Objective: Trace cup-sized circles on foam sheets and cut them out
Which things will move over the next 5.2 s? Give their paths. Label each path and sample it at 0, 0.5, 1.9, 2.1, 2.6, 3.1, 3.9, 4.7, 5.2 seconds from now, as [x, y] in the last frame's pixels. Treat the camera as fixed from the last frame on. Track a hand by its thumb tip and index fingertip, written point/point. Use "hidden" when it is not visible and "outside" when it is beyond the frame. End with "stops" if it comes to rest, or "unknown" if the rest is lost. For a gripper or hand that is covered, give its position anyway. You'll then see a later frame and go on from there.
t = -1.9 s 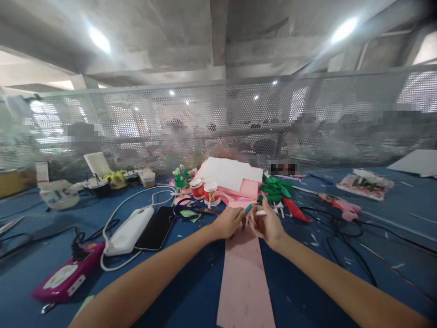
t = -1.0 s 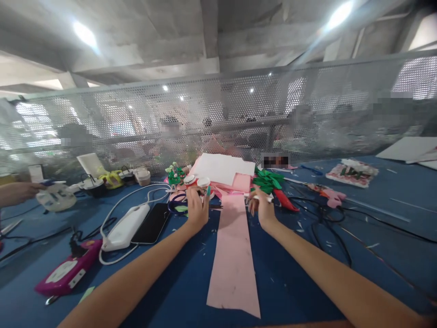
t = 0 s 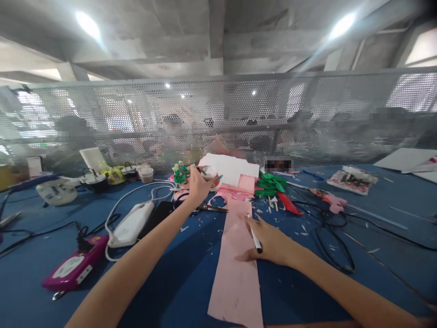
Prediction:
red and white paper cup: [209, 175] [234, 205] [225, 200] [226, 200] [226, 199] [237, 206] [246, 204] [258, 190] [261, 188]
pink foam strip: [237, 260] [236, 269] [237, 259] [237, 259] [237, 259] [237, 259] [237, 259] [237, 259] [220, 259]
white marker pen: [254, 236] [264, 263] [268, 194] [255, 207] [257, 203] [269, 193] [266, 200] [279, 191] [280, 190]
black marker cap: hidden [214, 196] hidden hidden hidden [224, 200] [225, 191] [211, 194] hidden
left hand: [217, 178]/[203, 171] [227, 194]/[218, 197] [217, 194]/[208, 198] [219, 193]/[209, 198] [216, 193]/[208, 197] [239, 206]/[226, 197] [240, 208]/[228, 194] [208, 206]/[212, 195] [249, 236]/[246, 219]
right hand: [243, 261]/[239, 216] [249, 290]/[245, 237] [258, 195]/[263, 190] [246, 217]/[253, 202] [246, 209]/[254, 202] [260, 189]/[265, 189] [249, 199]/[260, 198] [264, 183]/[275, 186] [268, 181]/[279, 185]

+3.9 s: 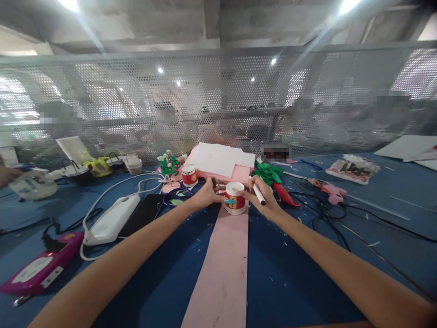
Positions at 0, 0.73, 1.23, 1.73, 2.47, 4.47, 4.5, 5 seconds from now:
red and white paper cup: [236, 198] [250, 182] [253, 180] [257, 175] [255, 177] [232, 208] stops
pink foam strip: [224, 260] [224, 260] [205, 259] [179, 188] hidden [193, 221] stops
white marker pen: [258, 192] [274, 183] [275, 182] [279, 179] [277, 181] [257, 197] stops
black marker cap: [214, 183] [199, 187] hidden hidden hidden hidden hidden hidden
left hand: [230, 202]/[217, 186] [195, 199]/[200, 188] [239, 232]/[236, 214] [213, 199]/[218, 188] unknown
right hand: [240, 192]/[253, 191] [257, 174]/[269, 177] [262, 171]/[274, 176] [266, 168]/[277, 175] [264, 169]/[275, 176] [238, 200]/[249, 194] [238, 200]/[249, 195] [236, 201]/[248, 198]

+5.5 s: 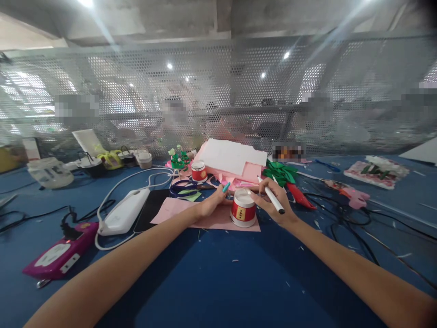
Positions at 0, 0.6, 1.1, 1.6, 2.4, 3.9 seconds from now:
white marker pen: [273, 199] [272, 202] [272, 200] [272, 199] [287, 189] [303, 197]
black marker cap: hidden [226, 194] [226, 193] [227, 193] [228, 191] [241, 185]
left hand: [230, 192]/[237, 193] [238, 218]/[236, 196] [241, 222]/[236, 193] [244, 221]/[236, 195] [246, 215]/[235, 195] [258, 205]/[244, 190]
right hand: [250, 198]/[262, 195] [252, 197]/[262, 198] [252, 196]/[261, 195] [250, 198]/[262, 195] [276, 177]/[270, 179] [298, 181]/[296, 199]

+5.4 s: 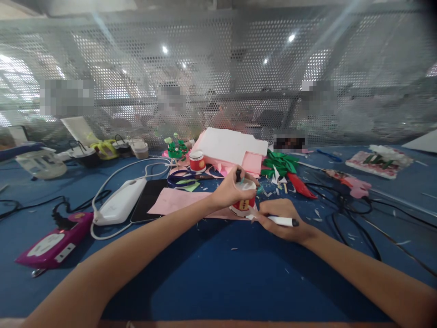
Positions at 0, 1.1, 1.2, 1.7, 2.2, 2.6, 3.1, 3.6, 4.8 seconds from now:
white marker pen: [274, 220] [279, 211] [280, 208] [276, 196] [275, 191] [272, 186] [269, 179] [267, 177] [280, 240]
right hand: [257, 214]/[261, 226] [264, 204]/[279, 219] [264, 201]/[278, 218] [265, 187]/[270, 201] [267, 183]/[271, 195] [264, 180]/[269, 189] [257, 175]/[262, 185] [255, 175]/[259, 183] [265, 230]/[263, 237]

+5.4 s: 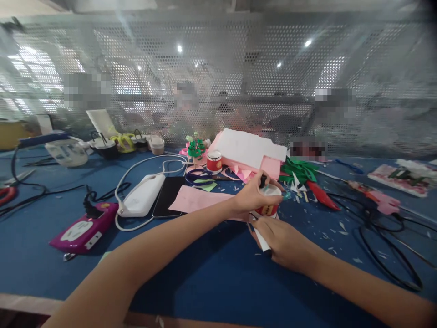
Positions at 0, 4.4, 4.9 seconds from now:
left hand: [288, 201]/[267, 185] [281, 198]/[275, 191] [282, 196]/[272, 190]

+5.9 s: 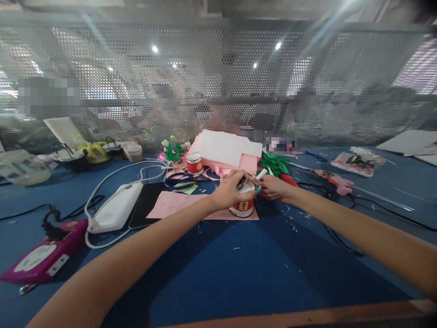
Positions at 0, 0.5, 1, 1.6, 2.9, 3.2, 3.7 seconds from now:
red and white paper cup: [242, 200] [243, 201] [243, 201] [243, 201] [245, 200] [244, 200] [235, 181]
white marker pen: [260, 176] [271, 186] [277, 193] [280, 201] [271, 191] [268, 194] [264, 195]
black marker cap: [240, 183] [242, 182] [241, 182] [242, 182] [242, 182] [242, 181] [224, 163]
left hand: [253, 193]/[244, 188] [253, 193]/[244, 187] [253, 193]/[245, 187] [253, 194]/[246, 188] [254, 192]/[246, 186] [254, 193]/[243, 186] [241, 166]/[227, 167]
right hand: [250, 183]/[261, 187] [263, 184]/[272, 196] [267, 189]/[282, 210] [271, 197]/[287, 227] [261, 196]/[256, 190] [262, 215]/[255, 188] [259, 214]/[257, 194]

